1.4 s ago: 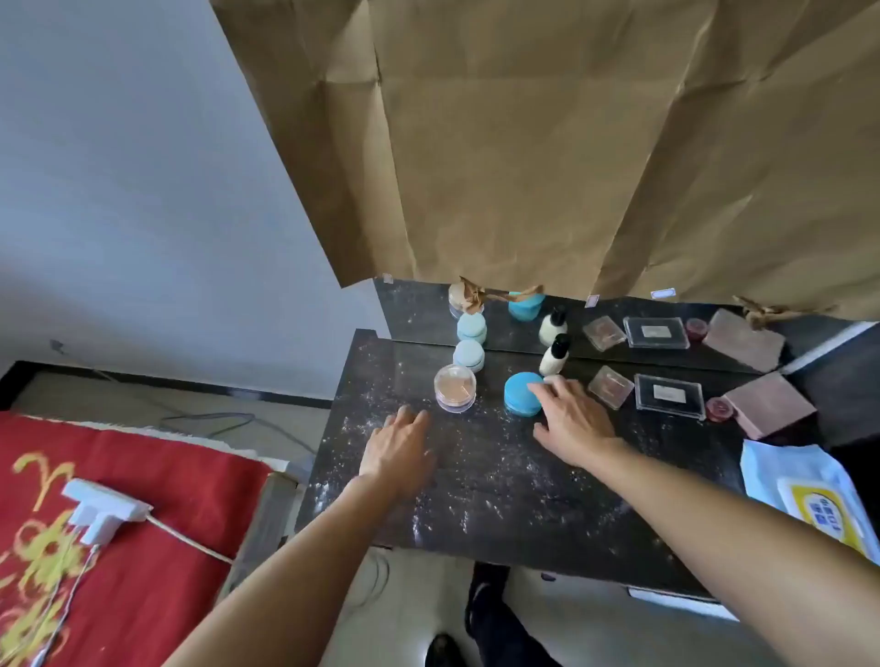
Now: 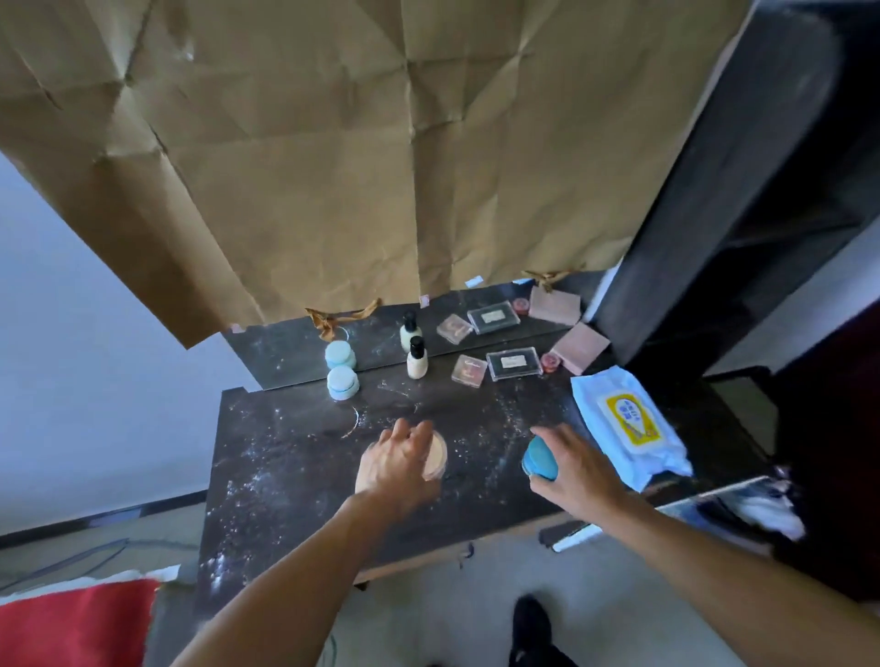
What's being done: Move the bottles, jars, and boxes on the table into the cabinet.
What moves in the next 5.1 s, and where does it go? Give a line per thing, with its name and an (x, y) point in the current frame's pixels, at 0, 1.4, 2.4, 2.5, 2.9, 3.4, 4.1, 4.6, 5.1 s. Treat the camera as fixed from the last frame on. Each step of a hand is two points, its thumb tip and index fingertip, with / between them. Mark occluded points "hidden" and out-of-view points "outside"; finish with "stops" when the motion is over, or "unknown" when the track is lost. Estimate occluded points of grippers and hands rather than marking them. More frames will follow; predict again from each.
clear round powder jar: (429, 455) (709, 335) (692, 285) stops
teal round jar: (540, 459) (720, 294) (717, 276) stops
foundation bottle with black cap: (417, 360) (417, 360) (417, 360) (417, 360) (417, 360) (417, 360) (417, 360) (415, 359) (438, 392)
left hand: (440, 480)/(431, 425) (714, 356)/(692, 321) (699, 302)/(676, 282) (691, 299)/(672, 279) (707, 319)/(691, 310) (599, 422)/(582, 417) (406, 475)/(394, 469) (346, 427)/(339, 416) (353, 394)/(355, 370)
right hand: (531, 482)/(533, 433) (716, 308)/(717, 279) (778, 353)/(762, 335) (775, 352)/(758, 338) (759, 350)/(739, 337) (644, 397)/(619, 384) (464, 387)/(456, 362) (402, 369)/(418, 356) (421, 401)/(434, 389)

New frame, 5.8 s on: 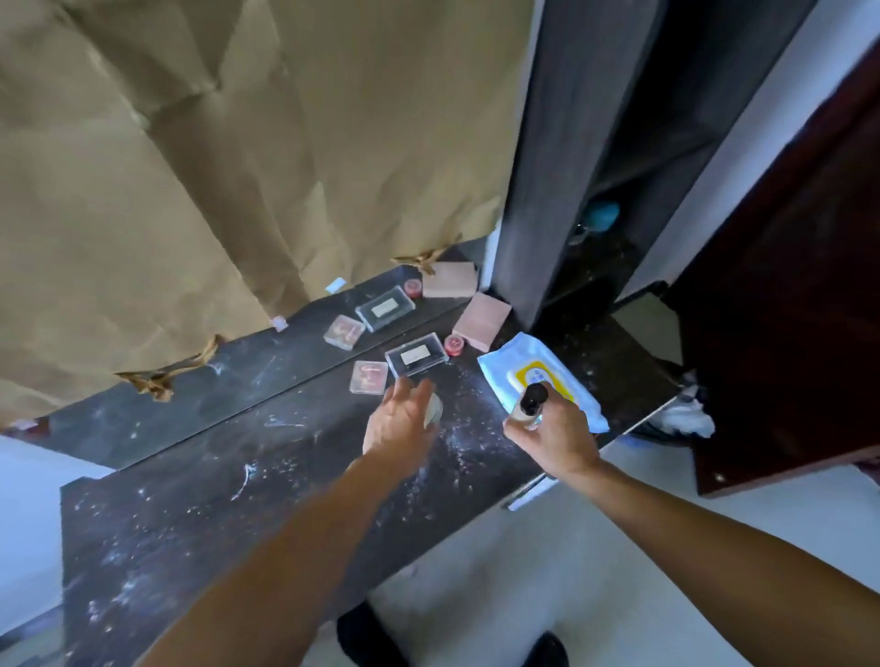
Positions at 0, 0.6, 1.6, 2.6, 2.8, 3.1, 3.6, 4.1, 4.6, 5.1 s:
small pale blue cream jar: (429, 408) (601, 306) (580, 259) (588, 254) stops
foundation bottle with black cap: (529, 406) (717, 351) (613, 229) stops
small clear square blush compact: (369, 377) (369, 377) (369, 377) (369, 377) (369, 377) (369, 377) (369, 377) (372, 372) (376, 390) (512, 285)
black and clear rectangular makeup case: (417, 355) (417, 355) (417, 355) (417, 355) (417, 355) (417, 355) (408, 358) (411, 359) (438, 344) (611, 267)
left hand: (435, 420)/(430, 384) (601, 320)/(602, 288) (581, 268)/(573, 247) (547, 377)/(536, 364) (497, 433)/(482, 411) (434, 451)/(420, 440) (375, 389)/(353, 385) (376, 376)/(345, 362) (373, 387)/(367, 393) (509, 294)/(512, 276)
right hand: (510, 421)/(529, 413) (695, 364)/(713, 353) (603, 237)/(614, 226) (606, 305)/(601, 292) (555, 347)/(549, 338) (477, 360)/(471, 345) (417, 367)/(402, 338) (419, 370)/(409, 342) (437, 349)/(449, 339) (612, 255)/(624, 261)

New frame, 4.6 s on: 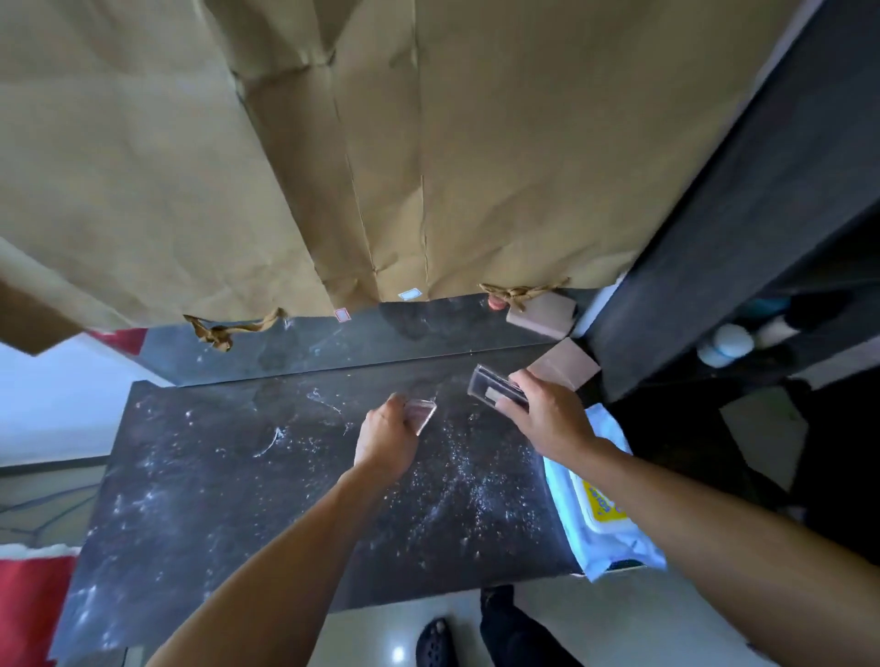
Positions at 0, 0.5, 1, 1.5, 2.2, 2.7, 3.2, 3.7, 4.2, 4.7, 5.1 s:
small clear square blush compact: (418, 414) (613, 380) outside (836, 238) (773, 203) stops
black and clear rectangular makeup case: (500, 392) (761, 406) outside outside outside (834, 209) (841, 212) stops
small round pink pot: (522, 392) (522, 392) (522, 392) (522, 392) (522, 392) (522, 392) (522, 392) (522, 392) (522, 392) (525, 399) (560, 415)
pink rectangular box: (565, 366) (565, 366) (565, 366) (565, 366) (565, 366) (565, 366) (565, 366) (553, 376) (549, 363) (581, 399) (695, 435)
left hand: (416, 411)/(408, 413) (602, 391)/(615, 370) outside (854, 266)/(848, 229) (863, 272)/(853, 239) (764, 277)/(754, 249) (554, 412)/(545, 393) (476, 430)/(479, 431) (469, 400)/(472, 390) (524, 403)/(527, 388) (566, 429)/(560, 410)
right hand: (497, 399)/(514, 392) (770, 395)/(783, 404) outside outside outside (846, 245)/(832, 201) (751, 413)/(737, 406) (580, 384)/(549, 353) (561, 386)/(556, 344) (580, 424)/(595, 358) (696, 470)/(715, 390)

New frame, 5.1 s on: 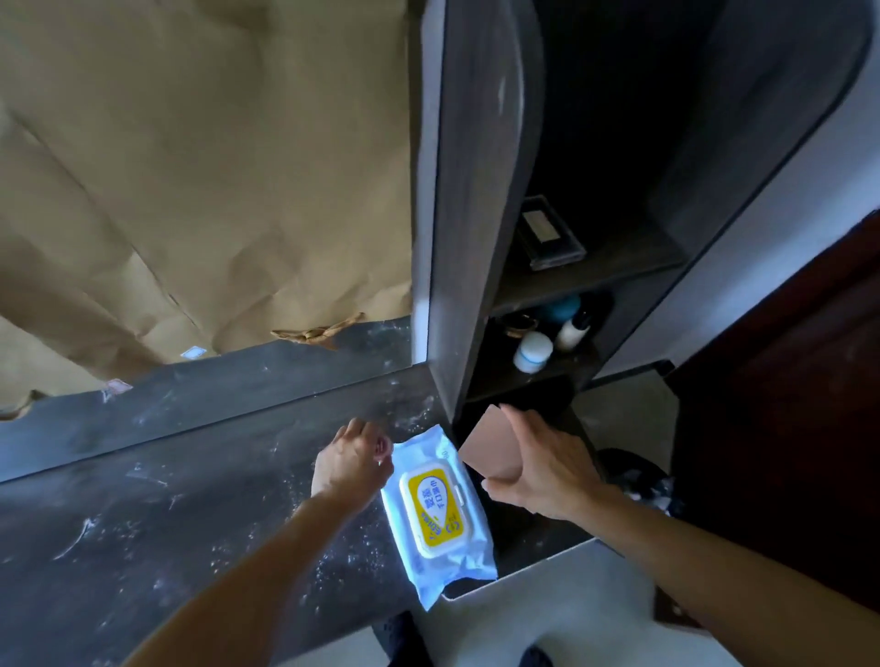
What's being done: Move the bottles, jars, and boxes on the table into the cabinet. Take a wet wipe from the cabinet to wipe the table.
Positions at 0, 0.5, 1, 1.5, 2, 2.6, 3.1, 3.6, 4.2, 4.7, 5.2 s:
small round pink pot: (381, 447) (547, 381) (534, 341) (521, 303) (509, 267) (509, 267) (509, 267) (509, 267) (509, 267) (509, 267) hidden
pink rectangular box: (495, 444) (650, 245) (604, 217) (614, 219) (644, 237) stops
blue wet wipes pack with yellow lid: (436, 512) (436, 512) (436, 512) (436, 512) (436, 512) (436, 512) (436, 519) (495, 469) (609, 334) (571, 190) (575, 203)
left hand: (388, 459)/(381, 442) (560, 405)/(544, 371) (545, 305)/(537, 296) (516, 286)/(514, 265) (481, 434)/(458, 417) (433, 599)/(428, 597) (427, 580)/(425, 574) (482, 512)/(451, 507) (618, 337)/(588, 320) (514, 273)/(524, 271) (559, 285)/(553, 225)
right hand: (484, 481)/(501, 400) (638, 288)/(685, 209) (585, 202)/(621, 186) (606, 194)/(610, 177) (583, 344)/(565, 321) (465, 516)/(471, 497) (444, 522)/(455, 518) (533, 488)/(528, 480) (674, 296)/(654, 317) (633, 170)/(617, 197) (676, 161)/(672, 162)

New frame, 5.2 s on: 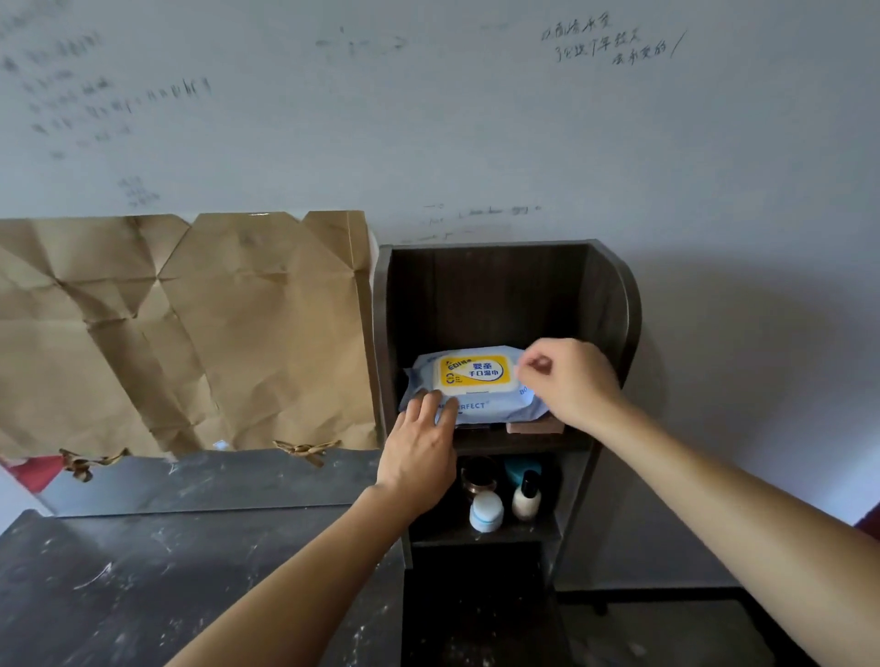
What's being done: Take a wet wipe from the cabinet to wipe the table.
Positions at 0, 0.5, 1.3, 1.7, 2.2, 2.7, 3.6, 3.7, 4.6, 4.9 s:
blue wet wipes pack with yellow lid: (474, 384) (486, 401) (486, 389) (478, 391) (479, 391) (481, 391) (485, 391) (485, 391) (490, 383) (489, 385)
white wet wipe: hidden hidden hidden hidden hidden hidden hidden hidden (527, 305) (547, 367)
left hand: (444, 442)/(450, 397) (440, 462)/(450, 419) (494, 373)/(477, 376) (437, 344)/(439, 355) (434, 353)/(436, 361) (434, 353)/(436, 361) (434, 354)/(435, 363) (433, 354)/(435, 363) (472, 383)/(486, 366) (463, 398)/(494, 372)
right hand: (517, 366)/(520, 366) (475, 341)/(494, 354) (518, 337)/(514, 349) (483, 368)/(486, 371) (484, 373)/(486, 381) (486, 369)/(488, 375) (477, 373)/(479, 381) (479, 365)/(485, 379) (560, 276)/(548, 277) (529, 316)/(520, 309)

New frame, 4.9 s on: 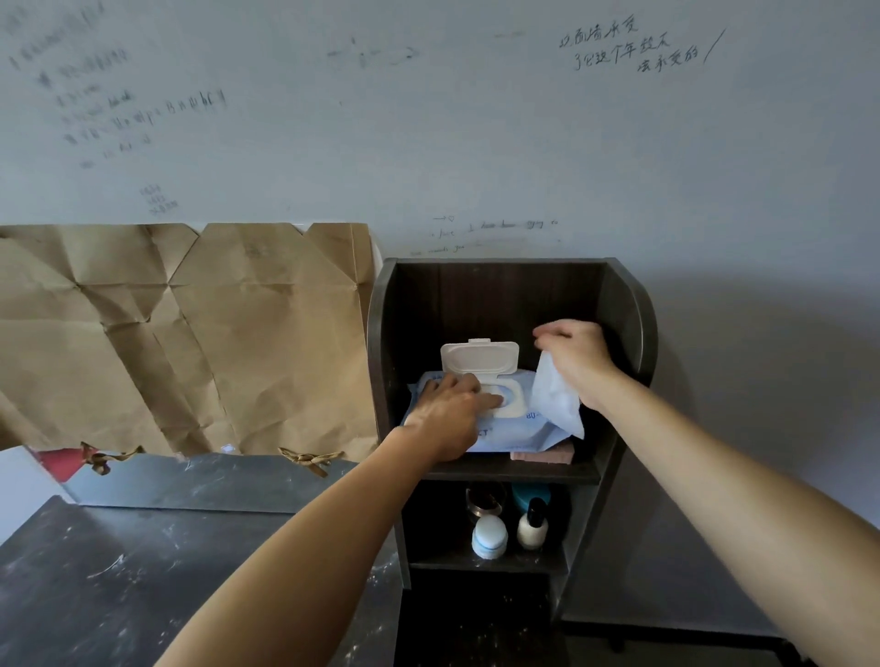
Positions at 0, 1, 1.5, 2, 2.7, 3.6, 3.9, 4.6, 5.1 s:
blue wet wipes pack with yellow lid: (490, 410) (467, 430) (384, 478) hidden hidden hidden hidden hidden hidden
white wet wipe: (555, 392) (549, 494) outside outside outside outside outside outside outside
left hand: (464, 419)/(500, 393) (394, 496)/(422, 453) outside outside outside outside outside outside outside
right hand: (539, 337)/(530, 329) (524, 418)/(495, 408) outside/(92, 666) outside outside outside outside outside/(7, 569) (5, 506)/outside

